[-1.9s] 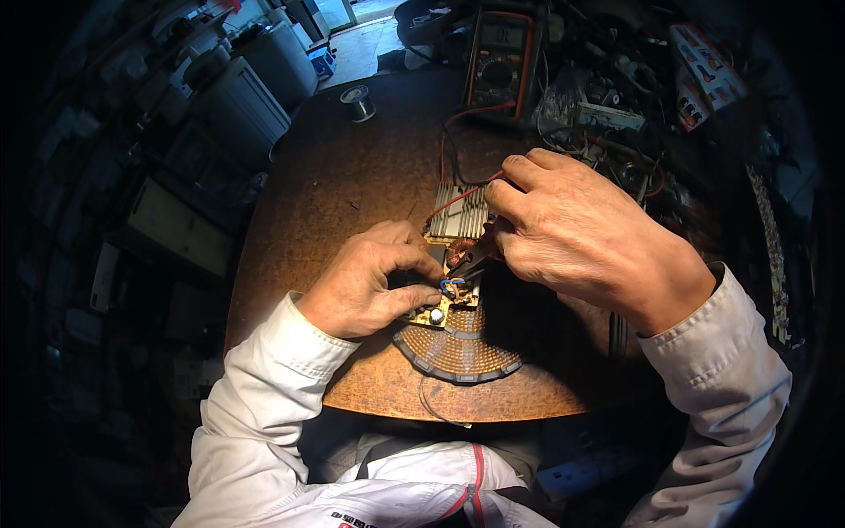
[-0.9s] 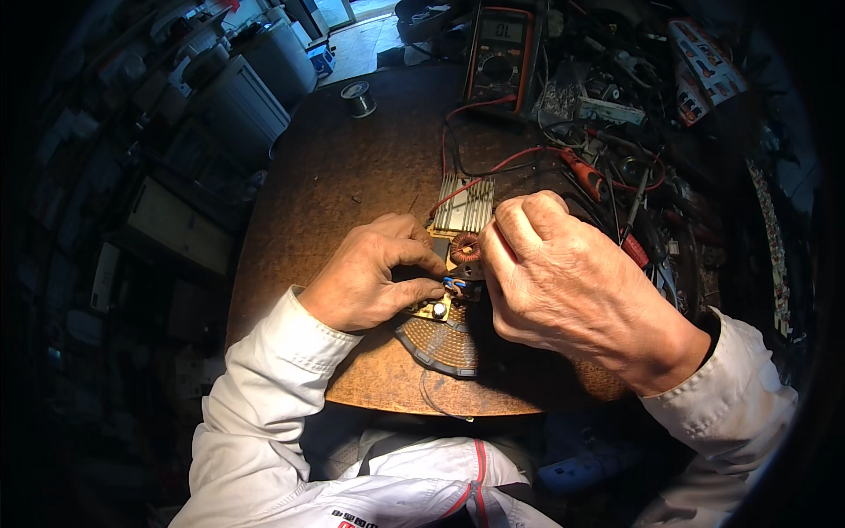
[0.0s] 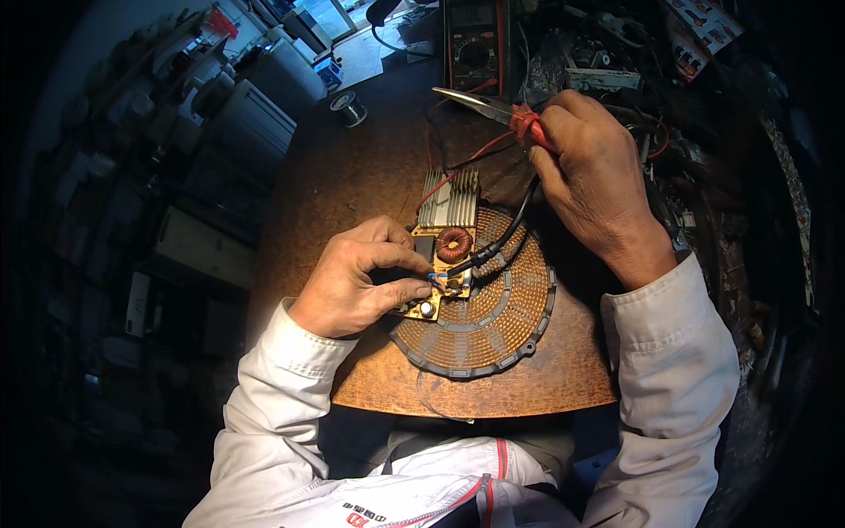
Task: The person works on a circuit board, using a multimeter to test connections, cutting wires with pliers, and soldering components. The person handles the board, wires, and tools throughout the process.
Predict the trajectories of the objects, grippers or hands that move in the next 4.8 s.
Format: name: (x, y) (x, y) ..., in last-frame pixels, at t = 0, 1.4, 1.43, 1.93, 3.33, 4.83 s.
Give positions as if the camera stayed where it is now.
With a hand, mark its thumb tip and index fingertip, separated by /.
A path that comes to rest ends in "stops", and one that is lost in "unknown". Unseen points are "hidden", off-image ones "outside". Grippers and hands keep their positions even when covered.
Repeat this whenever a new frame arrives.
red-handled needle-nose pliers: (520, 119) (513, 148) (513, 148) (509, 152) (507, 156) (505, 157)
right hand: (536, 145)/(549, 142) (531, 167)/(541, 163) (531, 167)/(542, 163) (529, 167)/(536, 163) (529, 169)/(535, 168) (529, 170)/(535, 169)

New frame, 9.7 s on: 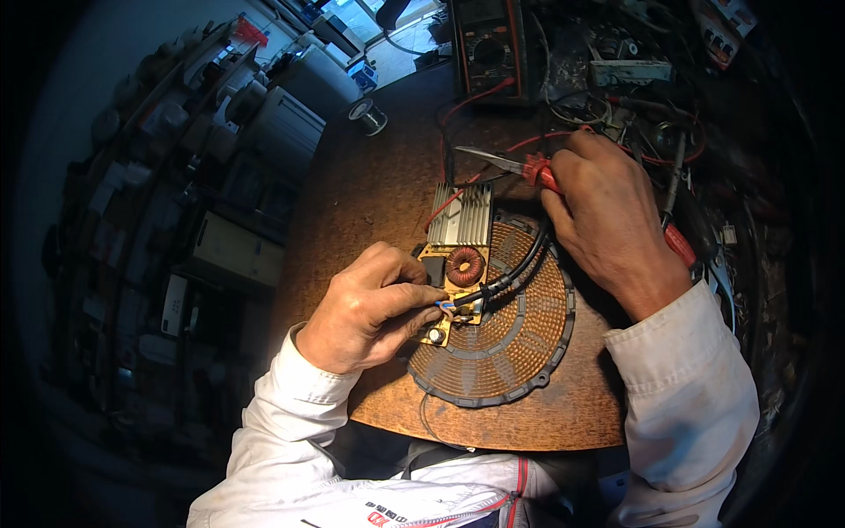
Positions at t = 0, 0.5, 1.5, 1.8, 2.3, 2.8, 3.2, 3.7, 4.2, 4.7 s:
red-handled needle-nose pliers: (532, 169) (537, 169) (578, 155) (579, 153) (587, 163) (595, 174) stops
circuit board with heat sink: (453, 272) (452, 273) (445, 276) (448, 276) (394, 234) (399, 239) (399, 230) stops
left hand: (436, 316)/(441, 293) (434, 315)/(441, 295) (423, 350)/(424, 290) (425, 336)/(429, 282) (391, 275)/(384, 219) (357, 227)/(383, 208) (375, 225)/(387, 208) (389, 245)/(387, 204) (389, 230)/(390, 189) (388, 226)/(385, 198)
right hand: (553, 186)/(564, 184) (557, 188)/(568, 186) (587, 179)/(602, 171) (586, 179)/(603, 155) (540, 171)/(560, 163) (469, 205)/(476, 164) (471, 212)/(477, 170) (464, 218)/(465, 150) stops

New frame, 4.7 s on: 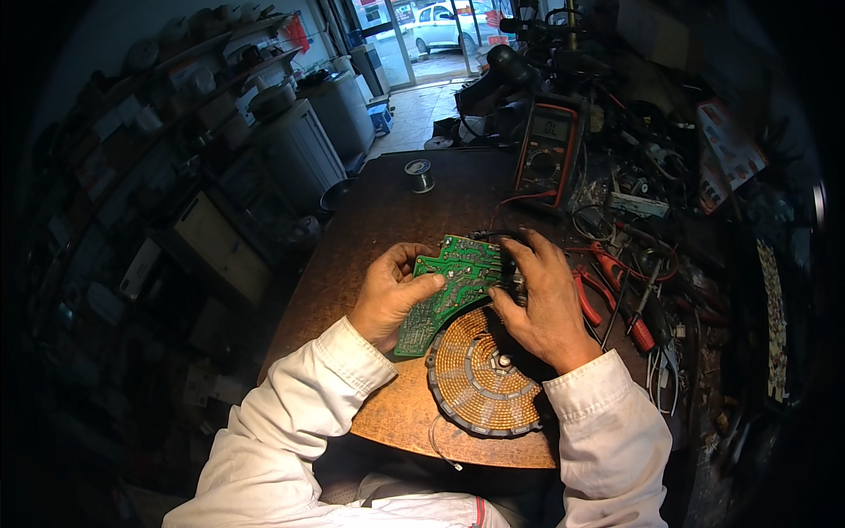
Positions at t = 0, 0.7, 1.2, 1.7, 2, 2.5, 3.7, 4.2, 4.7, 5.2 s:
circuit board with heat sink: (452, 284) (452, 283) (460, 281) (469, 264) (461, 249) (469, 264) (460, 247) (449, 250) (459, 272) (467, 273)
left hand: (443, 278)/(435, 253) (446, 280)/(450, 274) (445, 277)/(450, 270) (447, 259)/(454, 249) (434, 242)/(443, 233) (451, 261)/(454, 245) (433, 241)/(440, 231) (442, 246)/(447, 228) (448, 264)/(454, 253) (457, 265)/(465, 257)
right hand: (499, 290)/(512, 239) (501, 291)/(514, 239) (526, 269)/(548, 225) (627, 457)/(650, 428) unknown

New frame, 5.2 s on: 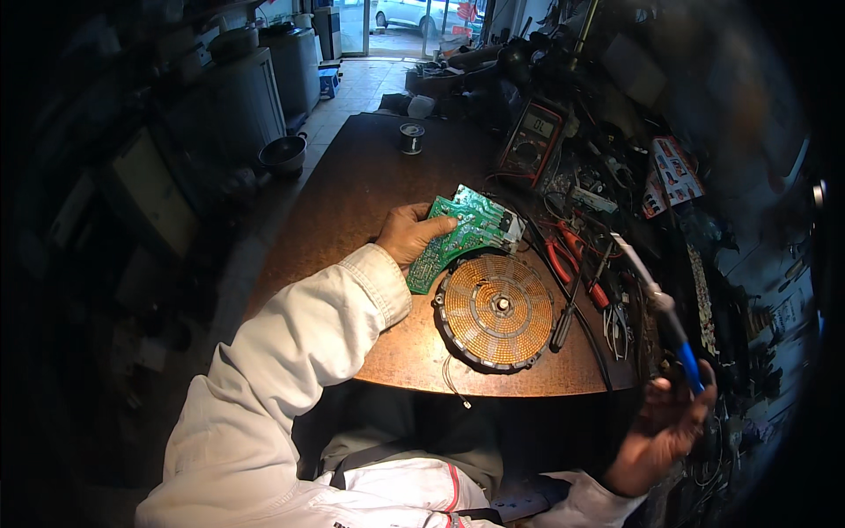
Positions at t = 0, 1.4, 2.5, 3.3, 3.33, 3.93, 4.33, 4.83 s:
blue-handled soldering iron: (668, 317) (532, 243) (526, 246) (526, 231) (526, 231) (529, 233) (543, 235) (537, 235)
right hand: (707, 392)/(703, 367) (533, 237)/(527, 231) (518, 247)/(517, 233) (533, 224)/(526, 225) (533, 224)/(526, 225) (537, 226)/(530, 226) (552, 222)/(545, 228) (539, 224)/(536, 227)

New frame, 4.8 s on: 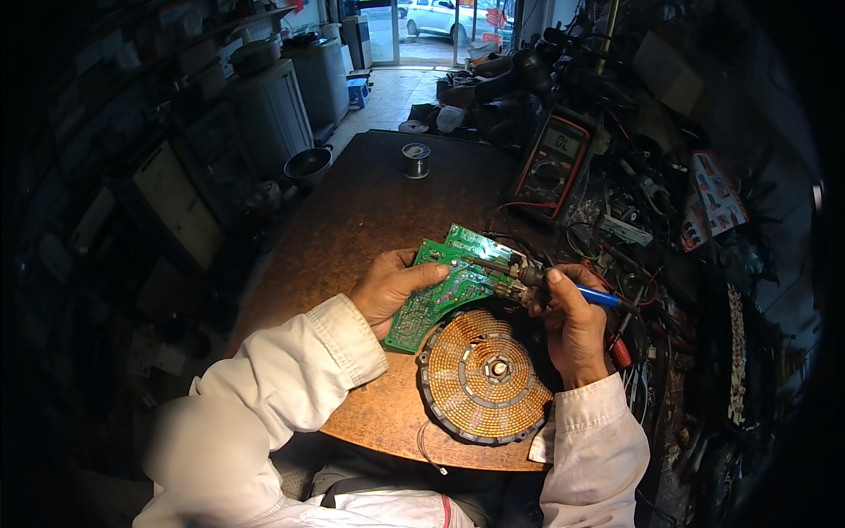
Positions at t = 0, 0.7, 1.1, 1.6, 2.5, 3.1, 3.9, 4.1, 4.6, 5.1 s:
circuit board with heat sink: (452, 279) (449, 278) (447, 278) (452, 281) (472, 386) (470, 401) (467, 401) (467, 401) (416, 313) (410, 307)
blue-handled soldering iron: (551, 282) (544, 285) (540, 294) (554, 292) (561, 413) (532, 435) (522, 432) (524, 432) (518, 411) (475, 396)
left hand: (443, 271)/(454, 262) (440, 270)/(453, 261) (441, 270)/(452, 261) (446, 277)/(456, 263) (425, 415)/(444, 402) (432, 450)/(448, 420) (428, 432)/(451, 403) (427, 431)/(453, 402) (398, 315)/(407, 259) (395, 296)/(414, 266)
right hand: (553, 271)/(551, 271) (542, 284)/(543, 274) (527, 302)/(533, 280) (552, 296)/(554, 277) (507, 409)/(561, 377) (486, 431)/(529, 412) (471, 427)/(517, 413) (474, 427)/(519, 412) (482, 424)/(525, 383) (443, 398)/(477, 358)

